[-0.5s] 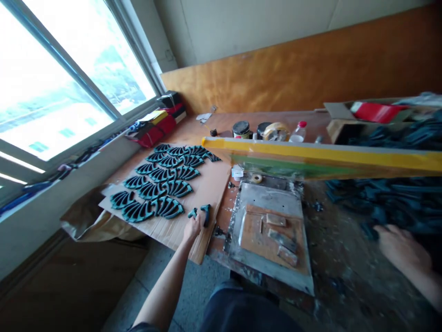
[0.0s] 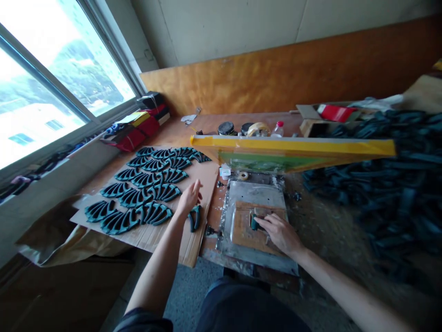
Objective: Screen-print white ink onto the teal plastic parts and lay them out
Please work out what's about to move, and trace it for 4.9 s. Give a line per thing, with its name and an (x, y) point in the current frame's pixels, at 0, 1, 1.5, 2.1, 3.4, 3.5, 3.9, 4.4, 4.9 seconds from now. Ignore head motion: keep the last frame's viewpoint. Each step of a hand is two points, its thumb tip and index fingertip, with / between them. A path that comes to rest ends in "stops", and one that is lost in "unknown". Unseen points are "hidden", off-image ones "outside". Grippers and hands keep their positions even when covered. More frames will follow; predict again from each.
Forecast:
green printing screen with yellow-taped frame: (280, 155) (252, 221) (252, 222) (272, 153) (268, 153) (268, 153) (268, 153) (256, 217) (251, 222)
small ink squeegee: hidden (261, 230) (257, 210) hidden hidden hidden hidden (260, 177) (257, 216)
teal plastic handle part: (258, 222) hidden hidden (259, 219) (186, 227) stops
teal plastic handle part: hidden hidden hidden hidden (352, 218) (337, 213) (259, 219) hidden hidden
left hand: (200, 181)/(202, 183) (217, 222)/(215, 211) (216, 220)/(213, 210) (204, 159)/(214, 161) (183, 223)/(184, 235) (182, 221)/(183, 232) (199, 171)/(204, 175) (206, 202)/(213, 202) (217, 224)/(214, 214)
right hand: (262, 225)/(253, 219) (271, 225)/(268, 229) (261, 214)/(254, 206) (267, 219)/(272, 221) (333, 213)/(340, 211) (328, 212)/(333, 208) (268, 222)/(262, 216) unknown

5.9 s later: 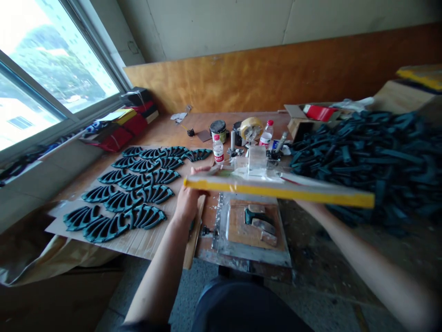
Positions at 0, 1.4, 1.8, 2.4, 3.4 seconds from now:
green printing screen with yellow-taped frame: (266, 186) (271, 151) (254, 215) (247, 219) (273, 149)
small ink squeegee: (257, 159) (257, 159) (257, 159) (259, 228) hidden
left hand: (196, 168)/(209, 170) (188, 170)/(194, 165) (203, 206)/(209, 205) (212, 225)/(209, 216) (189, 149)/(208, 152)
right hand: (279, 184)/(280, 184) (261, 221)/(249, 216) (283, 199)/(275, 194) (264, 226)/(263, 231) (266, 211)/(272, 209)

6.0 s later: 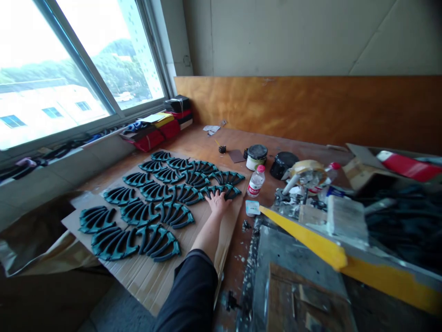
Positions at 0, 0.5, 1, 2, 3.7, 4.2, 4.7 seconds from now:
green printing screen with yellow-taped frame: (352, 247) (396, 251) (308, 306) (285, 293) (331, 216) (368, 231) (325, 321)
small ink squeegee: (347, 219) (347, 219) (347, 219) outside hidden hidden (312, 239)
teal plastic handle part: (231, 192) (238, 198) (249, 209) stops
teal plastic handle part: hidden (315, 315) hidden hidden (214, 268) stops
left hand: (231, 200)/(225, 193) (253, 200)/(256, 206) (260, 271)/(261, 268) (252, 286)/(243, 264) (244, 235)/(240, 234) (280, 215)/(276, 230) (258, 280)/(257, 269)

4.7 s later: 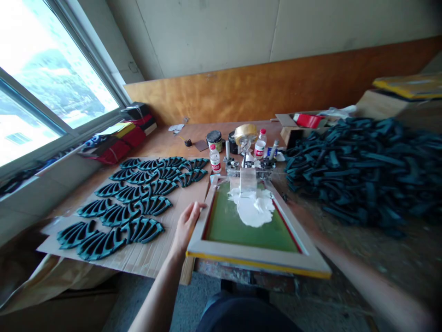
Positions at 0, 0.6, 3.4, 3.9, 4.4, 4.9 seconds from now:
green printing screen with yellow-taped frame: (251, 219) (244, 228) (252, 221) (245, 227) (245, 228) (259, 191)
small ink squeegee: (248, 181) (256, 234) (249, 180) (250, 223) (250, 227) (248, 165)
left hand: (199, 204)/(206, 205) (212, 227)/(210, 219) (200, 203)/(209, 204) (212, 226)/(209, 216) (212, 225)/(210, 217) (192, 176)/(206, 180)
right hand: (277, 207)/(271, 203) (262, 230)/(259, 236) unknown

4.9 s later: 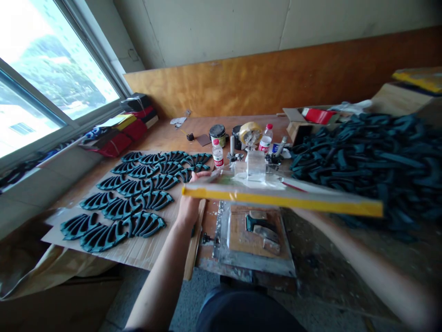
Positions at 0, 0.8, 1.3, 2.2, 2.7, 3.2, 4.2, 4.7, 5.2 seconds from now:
green printing screen with yellow-taped frame: (266, 191) (275, 159) (275, 159) (248, 225) (248, 225) (257, 222) (276, 158) (276, 158) (251, 227)
small ink squeegee: (256, 163) hidden hidden (252, 204) (253, 233) (255, 188) stops
teal plastic handle part: (256, 222) (175, 231) (180, 233) stops
teal plastic handle part: hidden hidden (273, 223) hidden hidden hidden hidden (176, 246) (176, 246)
teal plastic handle part: hidden hidden (325, 221) (325, 221) (325, 221) hidden hidden (254, 223) hidden
left hand: (195, 174)/(210, 178) (181, 224)/(185, 236) (194, 184)/(198, 188) (214, 225)/(212, 215) (214, 225)/(212, 216) (208, 207)/(212, 206) unknown

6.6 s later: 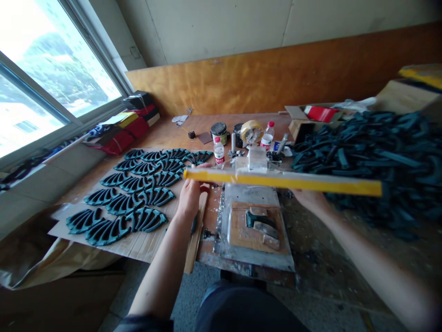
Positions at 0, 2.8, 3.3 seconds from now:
green printing screen with yellow-taped frame: (269, 181) (294, 163) (294, 163)
teal plastic handle part: hidden (280, 211) (263, 217)
left hand: (195, 159)/(211, 164) (201, 191)/(192, 181) (202, 188)/(190, 177)
right hand: (281, 185)/(283, 185) (281, 224)/(275, 210) (271, 224)/(262, 213)

